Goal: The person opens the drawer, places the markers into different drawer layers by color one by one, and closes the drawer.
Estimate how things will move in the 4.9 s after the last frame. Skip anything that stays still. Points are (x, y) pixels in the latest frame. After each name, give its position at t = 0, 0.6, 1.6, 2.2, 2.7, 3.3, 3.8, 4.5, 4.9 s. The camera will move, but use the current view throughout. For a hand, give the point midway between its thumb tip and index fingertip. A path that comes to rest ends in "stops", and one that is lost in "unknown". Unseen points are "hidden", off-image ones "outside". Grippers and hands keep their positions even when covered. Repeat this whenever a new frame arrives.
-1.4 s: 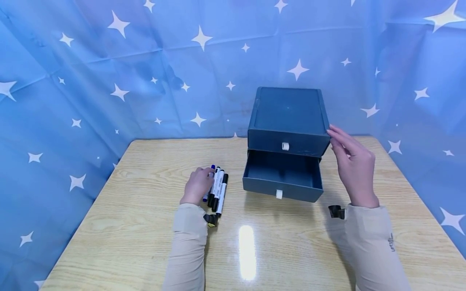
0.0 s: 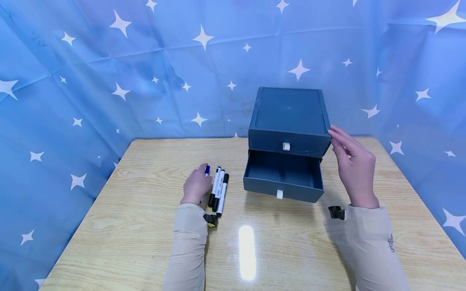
white marker with blue cap: (204, 184) (207, 176) (222, 166) (236, 157) (241, 155) (247, 161) (254, 165) (263, 166) (269, 169)
left hand: (213, 169) (216, 158) (231, 154) (238, 154) (240, 153) (246, 159) (250, 162) (257, 164) (259, 165)

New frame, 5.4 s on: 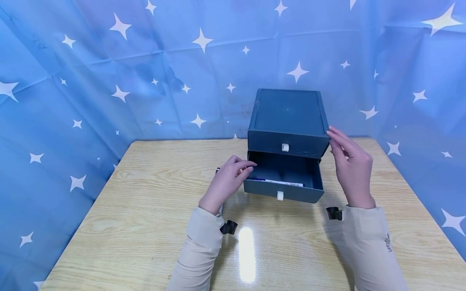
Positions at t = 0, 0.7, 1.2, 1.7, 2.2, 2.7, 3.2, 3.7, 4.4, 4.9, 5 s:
dark blue middle drawer: (283, 179) (283, 179) (283, 179) (283, 180) (283, 180) (283, 177) (283, 175) (283, 173) (283, 170) stops
left hand: (260, 168) (256, 168) (254, 176) (255, 182) (254, 183) (256, 180) (255, 179) (255, 175) (255, 171) (258, 166) (259, 166)

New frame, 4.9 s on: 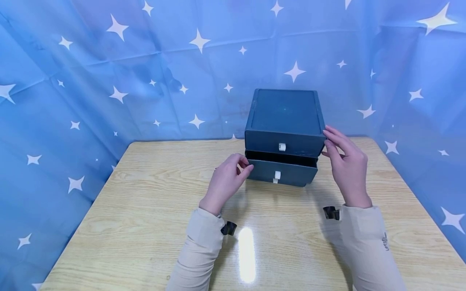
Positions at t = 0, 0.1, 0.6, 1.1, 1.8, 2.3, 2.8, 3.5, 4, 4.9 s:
left hand: (256, 166) (256, 165) (258, 162) (260, 160) (278, 178) (282, 182) (283, 182) (283, 183) (283, 188) (288, 207)

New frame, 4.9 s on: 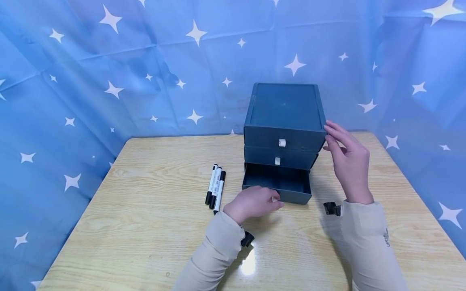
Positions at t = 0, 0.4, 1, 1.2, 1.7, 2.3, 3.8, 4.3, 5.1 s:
left hand: (288, 204) (288, 213) (292, 218) (289, 213) (278, 189) (240, 168) (218, 170) (220, 174) (214, 170)

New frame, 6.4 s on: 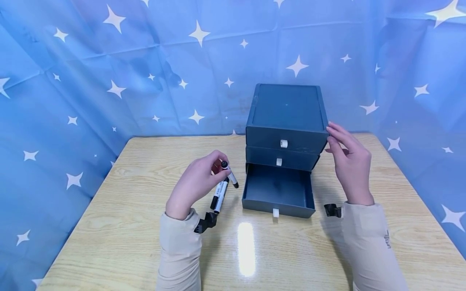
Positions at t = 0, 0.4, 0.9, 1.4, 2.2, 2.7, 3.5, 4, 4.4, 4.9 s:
white marker with black cap: (230, 175) (245, 177) (256, 187) (263, 193) (266, 198) (267, 200) hidden hidden hidden hidden
left hand: (235, 168) (240, 171) (251, 181) (256, 186) (259, 194) (260, 195) (262, 195) (256, 188) (241, 179) (231, 170)

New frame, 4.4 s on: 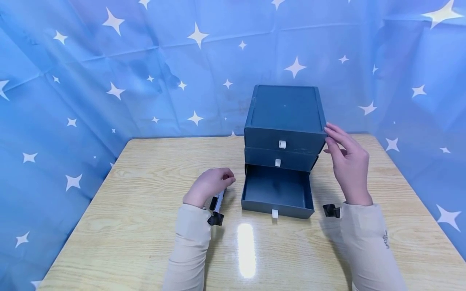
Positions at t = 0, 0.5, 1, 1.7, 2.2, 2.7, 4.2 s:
white marker with black cap: (216, 196) (216, 196) (218, 189) (216, 189) (214, 188) (220, 189) (265, 187)
left hand: (240, 180) (230, 171) (232, 175) (231, 177) (228, 171) (236, 169) (256, 182)

